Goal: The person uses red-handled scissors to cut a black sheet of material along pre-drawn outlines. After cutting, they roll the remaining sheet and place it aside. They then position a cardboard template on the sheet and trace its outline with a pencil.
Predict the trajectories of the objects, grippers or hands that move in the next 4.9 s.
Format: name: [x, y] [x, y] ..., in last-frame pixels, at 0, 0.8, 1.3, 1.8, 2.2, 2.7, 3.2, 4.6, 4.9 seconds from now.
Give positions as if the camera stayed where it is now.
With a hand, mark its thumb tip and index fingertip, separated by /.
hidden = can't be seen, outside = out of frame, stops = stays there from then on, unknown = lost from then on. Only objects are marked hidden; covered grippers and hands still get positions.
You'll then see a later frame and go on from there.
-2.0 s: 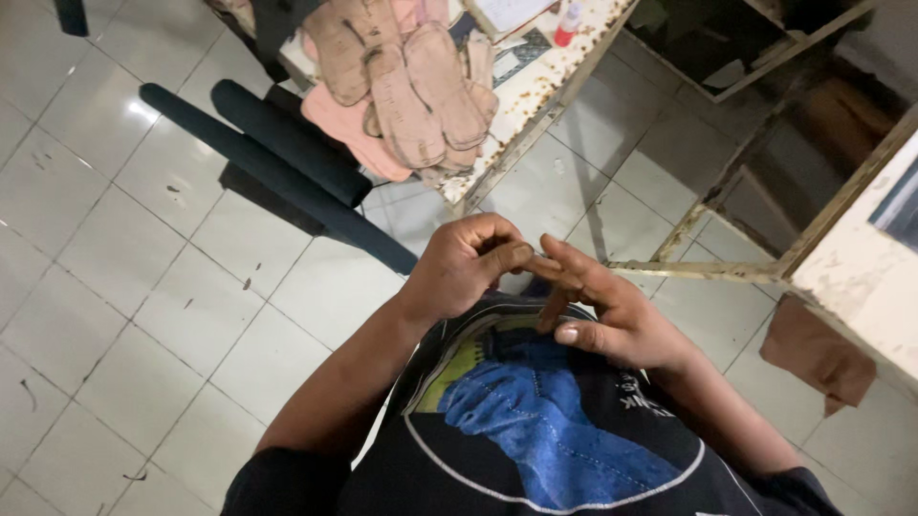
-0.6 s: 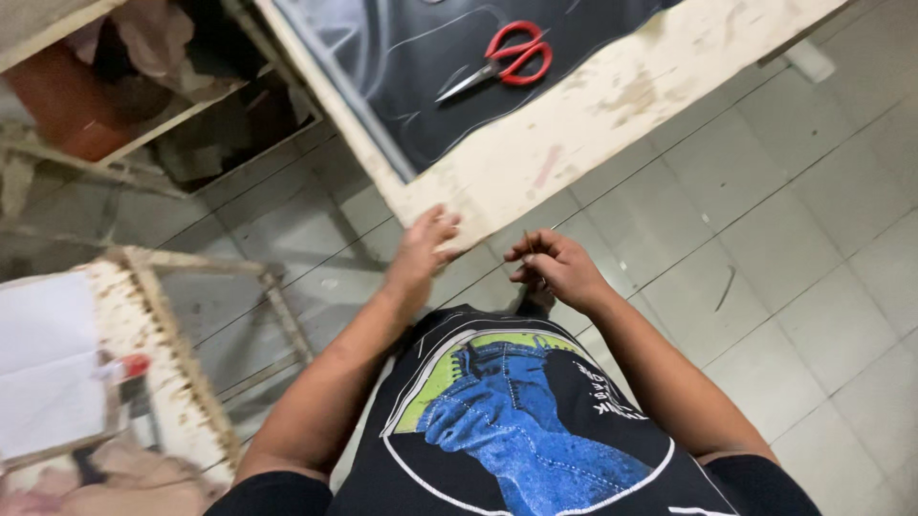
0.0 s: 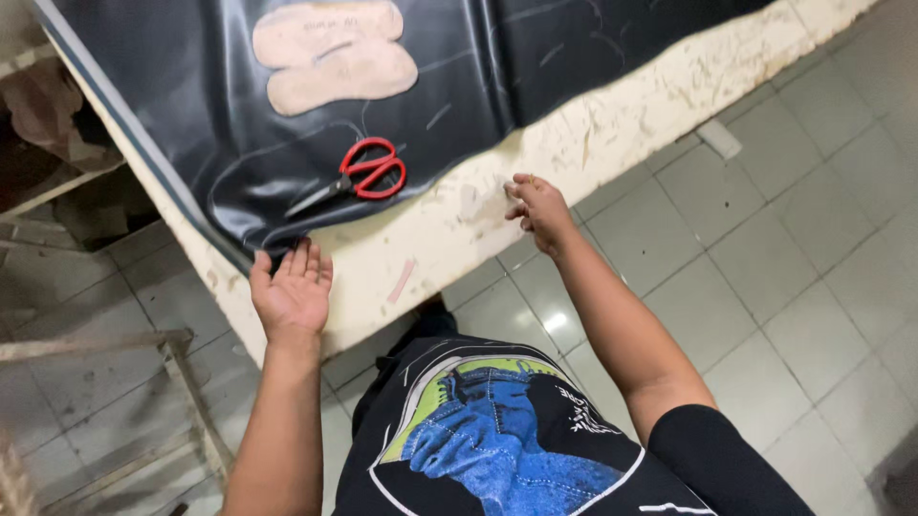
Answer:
black leather-like sheet: [416, 72] [438, 48] [448, 95] [452, 140] [455, 152] [447, 147] stops
thin yellow marking pencil: hidden [650, 34] [675, 74] [694, 137] [679, 167] [582, 85] outside outside hidden
left hand: [258, 252]/[296, 242] [307, 231]/[319, 241] [317, 274]/[330, 285] [344, 337]/[354, 344] [321, 354]/[330, 360] [316, 368]/[328, 387] [371, 171]/[336, 142] [368, 157]/[330, 130] [371, 158]/[332, 131]
right hand: [508, 184]/[512, 179] [621, 18]/[626, 37] [646, 80]/[658, 83] [663, 142]/[672, 146] [654, 173]/[661, 179] [643, 194]/[658, 209] [456, 5]/outside outside unknown

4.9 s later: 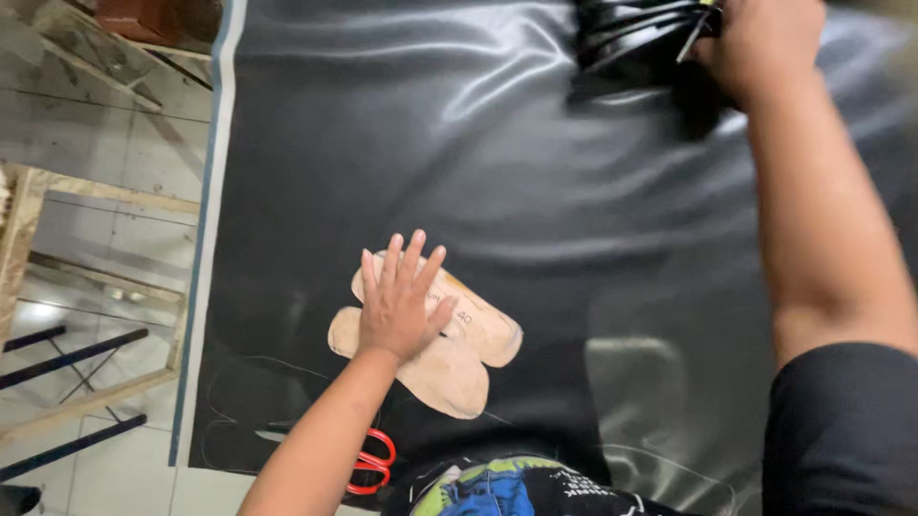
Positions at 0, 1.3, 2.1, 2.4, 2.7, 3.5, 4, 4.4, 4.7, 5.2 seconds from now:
red-handled scissors: [359, 459] [339, 437] [552, 387] stops
beige cardboard template: [430, 334] [430, 334] [434, 316] [434, 317] [345, 308] [324, 296] [337, 290] [342, 292] [343, 290] [348, 287]
thin yellow marking pencil: hidden hidden hidden [513, 370] [447, 341] [446, 339] [452, 341] [453, 348] stops
left hand: [452, 301]/[440, 247] [250, 328]/[232, 316] [362, 364]/[364, 316] [321, 311]/[312, 272] [270, 330]/[258, 298] [265, 329]/[253, 300] [267, 328]/[257, 298] [269, 330]/[260, 300] [264, 333]/[256, 305] [367, 380]/[373, 346]

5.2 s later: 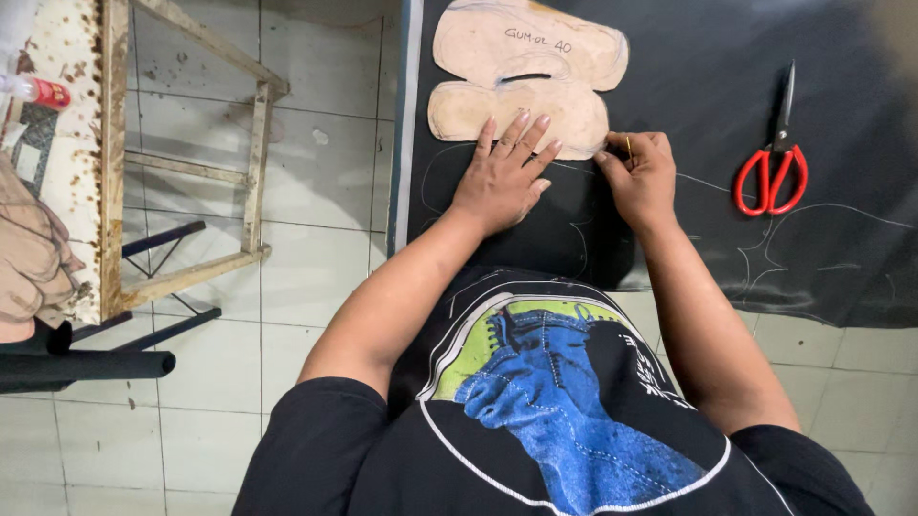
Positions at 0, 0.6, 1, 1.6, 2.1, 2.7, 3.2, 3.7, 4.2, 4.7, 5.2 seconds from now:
thin yellow marking pencil: [628, 148] hidden hidden hidden hidden [560, 3] [647, 82] [617, 158] [575, 124] [533, 89] [562, 93]
left hand: [547, 184]/[562, 140] [566, 171]/[562, 133] [570, 175]/[582, 141] [566, 183]/[580, 147] [561, 181]/[566, 153] [558, 179]/[564, 145] [551, 183]/[564, 144] [559, 145]/[560, 145] [549, 90]/[558, 126] [538, 169]/[553, 140] [534, 187]/[548, 149]
right hand: [601, 155]/[611, 138] [578, 109]/[574, 106] [518, 135]/[519, 129] [412, 109]/[414, 108] [448, 56]/[454, 55] outside [632, 83]/[637, 80] [613, 158]/[617, 155] [520, 154]/[516, 145] [540, 87]/[536, 85] [557, 87]/[561, 86]

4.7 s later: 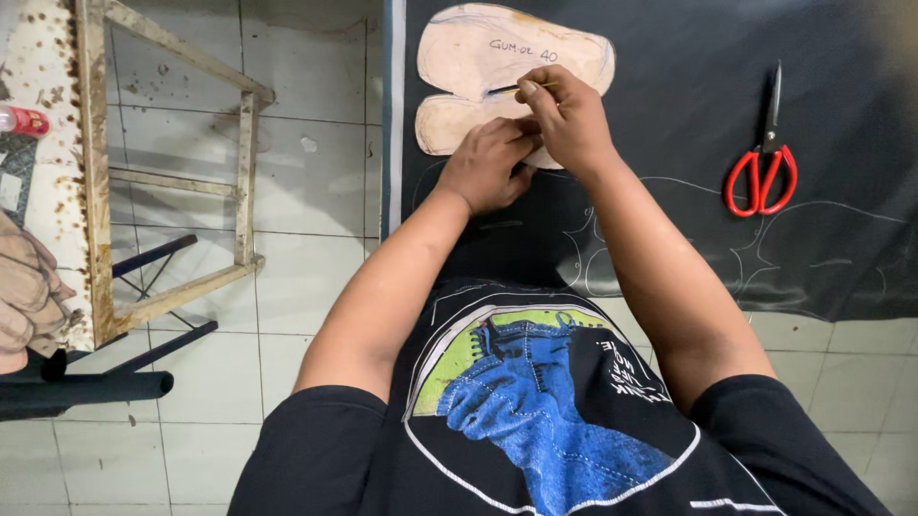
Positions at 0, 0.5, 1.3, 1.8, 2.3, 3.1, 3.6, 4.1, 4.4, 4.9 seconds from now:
beige cardboard template: [512, 87] [512, 87] [514, 94] outside outside outside stops
thin yellow marking pencil: [522, 87] [551, 90] [612, 131] outside outside outside outside outside outside hidden
left hand: [531, 167]/[544, 138] [528, 186]/[540, 147] [530, 190]/[541, 147] [469, 36]/outside [429, 11]/outside [432, 3]/outside [431, 4]/outside [429, 15]/outside [539, 20]/[540, 8] [578, 72]/[576, 24]
right hand: [529, 85]/[525, 84] [546, 84]/[550, 84] [579, 142]/[593, 144] outside outside outside outside outside outside outside

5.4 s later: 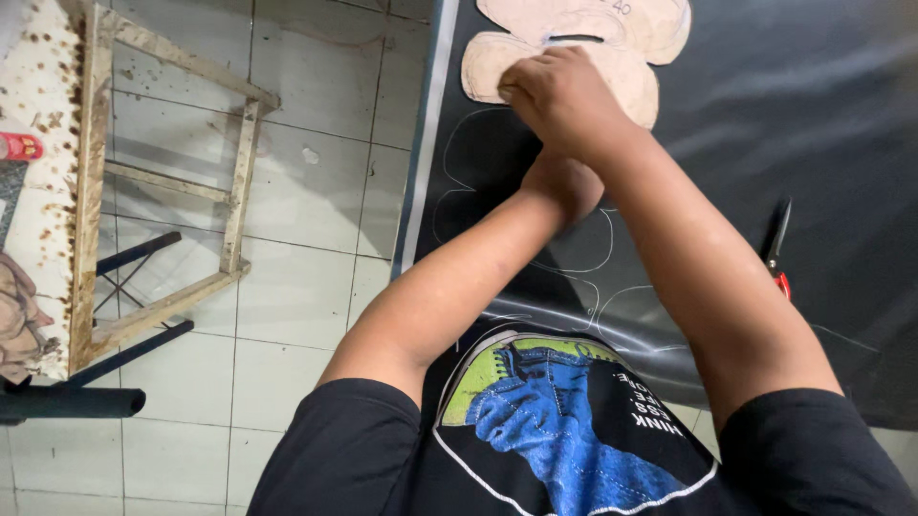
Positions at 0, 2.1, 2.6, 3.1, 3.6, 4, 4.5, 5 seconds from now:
thin yellow marking pencil: hidden hidden [687, 48] [650, 47] [618, 45] [592, 44] [616, 30] hidden
left hand: [607, 160]/[616, 120] [585, 160]/[592, 117] [584, 161]/[592, 117] [601, 105]/[589, 112] [599, 43]/[593, 99] [576, 124]/[587, 110] [578, 123]/[588, 113] [572, 129]/[582, 116]
right hand: [503, 91]/[506, 86] outside [670, 51]/[669, 52] [648, 128]/[653, 127] [552, 116]/[551, 106] [599, 36]/[593, 34] [597, 21]/[601, 25] [633, 27]/[628, 27]

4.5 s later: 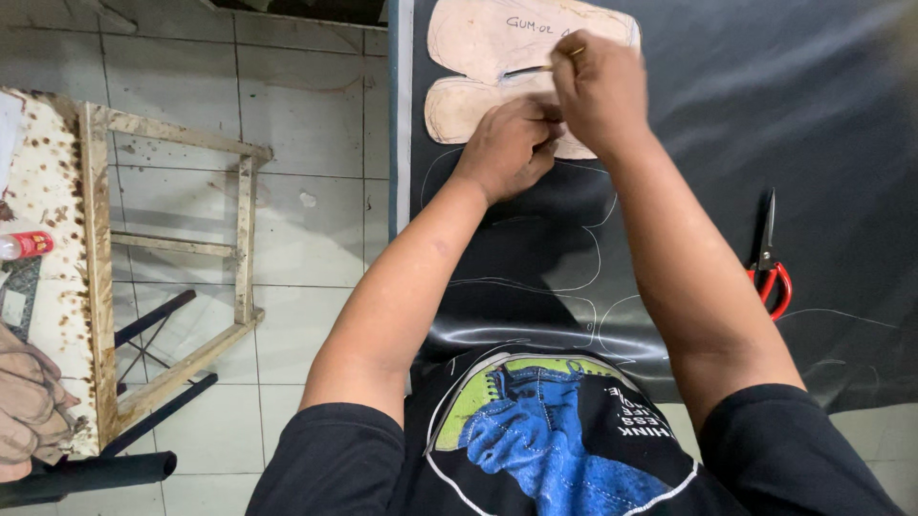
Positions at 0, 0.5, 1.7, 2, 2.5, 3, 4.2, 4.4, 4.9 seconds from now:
red-handled scissors: [766, 262] [766, 262] [766, 262] [763, 254] [543, 230] [473, 235] stops
beige cardboard template: [526, 70] [526, 70] [829, 218] [832, 224] [809, 213] [662, 197] [671, 214] stops
thin yellow marking pencil: [572, 53] hidden [853, 297] [863, 297] [843, 289] [757, 232] [768, 258] stops
left hand: [552, 145]/[560, 133] [547, 150]/[555, 137] [623, 316]/[642, 275] [719, 322]/[751, 291] [559, 263]/[565, 232] [560, 265]/[559, 237] [581, 268]/[580, 243] stops
right hand: [553, 47]/[558, 50] [589, 48]/[585, 47] [837, 273]/[828, 274] [840, 279]/[828, 280] [817, 274]/[808, 274] [732, 238]/[734, 223] [724, 268]/[745, 238] stops

